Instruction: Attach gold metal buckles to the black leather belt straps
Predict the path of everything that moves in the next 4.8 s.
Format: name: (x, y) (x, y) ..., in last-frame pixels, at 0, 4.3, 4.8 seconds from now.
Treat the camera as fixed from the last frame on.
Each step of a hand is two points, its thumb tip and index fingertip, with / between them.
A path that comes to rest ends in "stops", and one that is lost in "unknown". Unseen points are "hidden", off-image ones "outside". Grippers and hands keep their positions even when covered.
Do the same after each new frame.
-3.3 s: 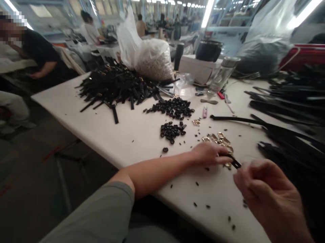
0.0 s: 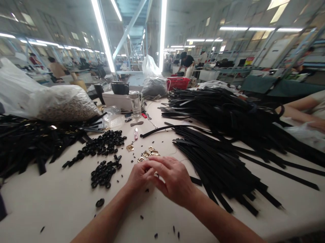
black leather belt strap: (194, 180) (193, 175) (153, 165)
left hand: (156, 167)/(156, 170) (145, 178)/(148, 178) unknown
right hand: (150, 182)/(147, 171) (163, 161)/(162, 162) (158, 166)/(157, 166)

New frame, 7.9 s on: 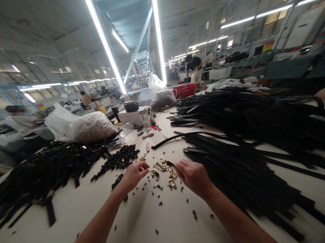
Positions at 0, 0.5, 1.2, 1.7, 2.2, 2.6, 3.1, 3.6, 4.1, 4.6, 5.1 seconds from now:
black leather belt strap: (174, 166) (178, 169) (178, 172) (176, 175) (176, 174) (174, 176) (173, 178) (175, 177) (175, 177) (171, 174) (170, 175)
gold metal buckle: (152, 173) (154, 173) (166, 168) (165, 170) (167, 173) (161, 170) (165, 176) (168, 176) (166, 174) stops
left hand: (149, 170)/(149, 170) (153, 174)/(154, 173) (163, 167)/(161, 167) (163, 168)/(162, 167) (168, 170)/(167, 167) (159, 167)/(158, 164) (166, 172)/(164, 171) (169, 179)/(166, 174) (165, 171)/(163, 172) stops
right hand: (176, 167)/(178, 173) (175, 168)/(176, 170) (172, 171)/(173, 172) (170, 173)/(168, 174) (171, 175)/(167, 171) (173, 179)/(166, 180) (168, 179)/(168, 186) (169, 178)/(174, 186) (170, 177)/(167, 180) (170, 174)/(169, 178) (169, 176)/(166, 177)

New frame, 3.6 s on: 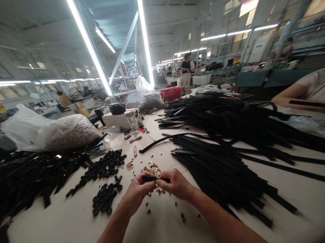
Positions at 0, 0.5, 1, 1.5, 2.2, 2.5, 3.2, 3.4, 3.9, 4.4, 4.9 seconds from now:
black leather belt strap: (164, 180) (163, 181) (159, 178) (158, 179) (162, 180) (162, 178) (164, 177) (159, 183) (153, 168) (155, 159) (162, 152)
left hand: (157, 183)/(154, 179) (153, 176)/(151, 176) (154, 177)/(152, 175) (153, 179)/(150, 176) (155, 177)/(152, 177) (156, 178)/(153, 178) (154, 177)/(154, 176) (159, 183)/(159, 181) (153, 175)/(152, 179) (160, 177)/(159, 180) (144, 169)/(144, 168)
right hand: (157, 182)/(162, 190) (159, 181)/(156, 184) (158, 178)/(157, 182) (157, 180)/(154, 182) (158, 180)/(158, 183) (159, 177)/(160, 180) (157, 177)/(161, 183) (160, 173)/(161, 178) (156, 180)/(158, 182) (157, 173)/(156, 177) (161, 165)/(163, 168)

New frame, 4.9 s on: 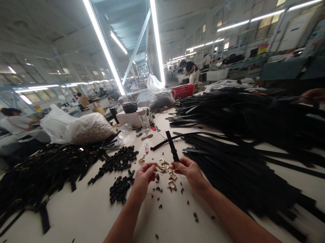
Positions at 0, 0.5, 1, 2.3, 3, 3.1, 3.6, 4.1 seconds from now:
black leather belt strap: (173, 148) (177, 144) (179, 146) (176, 146) (170, 153) (164, 156) (162, 160) (161, 162)
small black keeper loop: (157, 177) (157, 177) (157, 177) (157, 177) (161, 168) (157, 168) (164, 169) (168, 172)
left hand: (156, 164)/(156, 163) (163, 135)/(153, 116) (172, 165)/(170, 166) (157, 167)/(155, 171) (163, 172)/(158, 171) (164, 171)/(158, 173) (165, 170)/(162, 172) (169, 176)/(166, 171)
right hand: (173, 162)/(175, 165) (178, 157)/(181, 160) (181, 155)/(184, 159) (178, 155)/(182, 159) (172, 164)/(176, 166) (170, 168)/(174, 169) (166, 172)/(169, 173) (167, 176)/(169, 176)

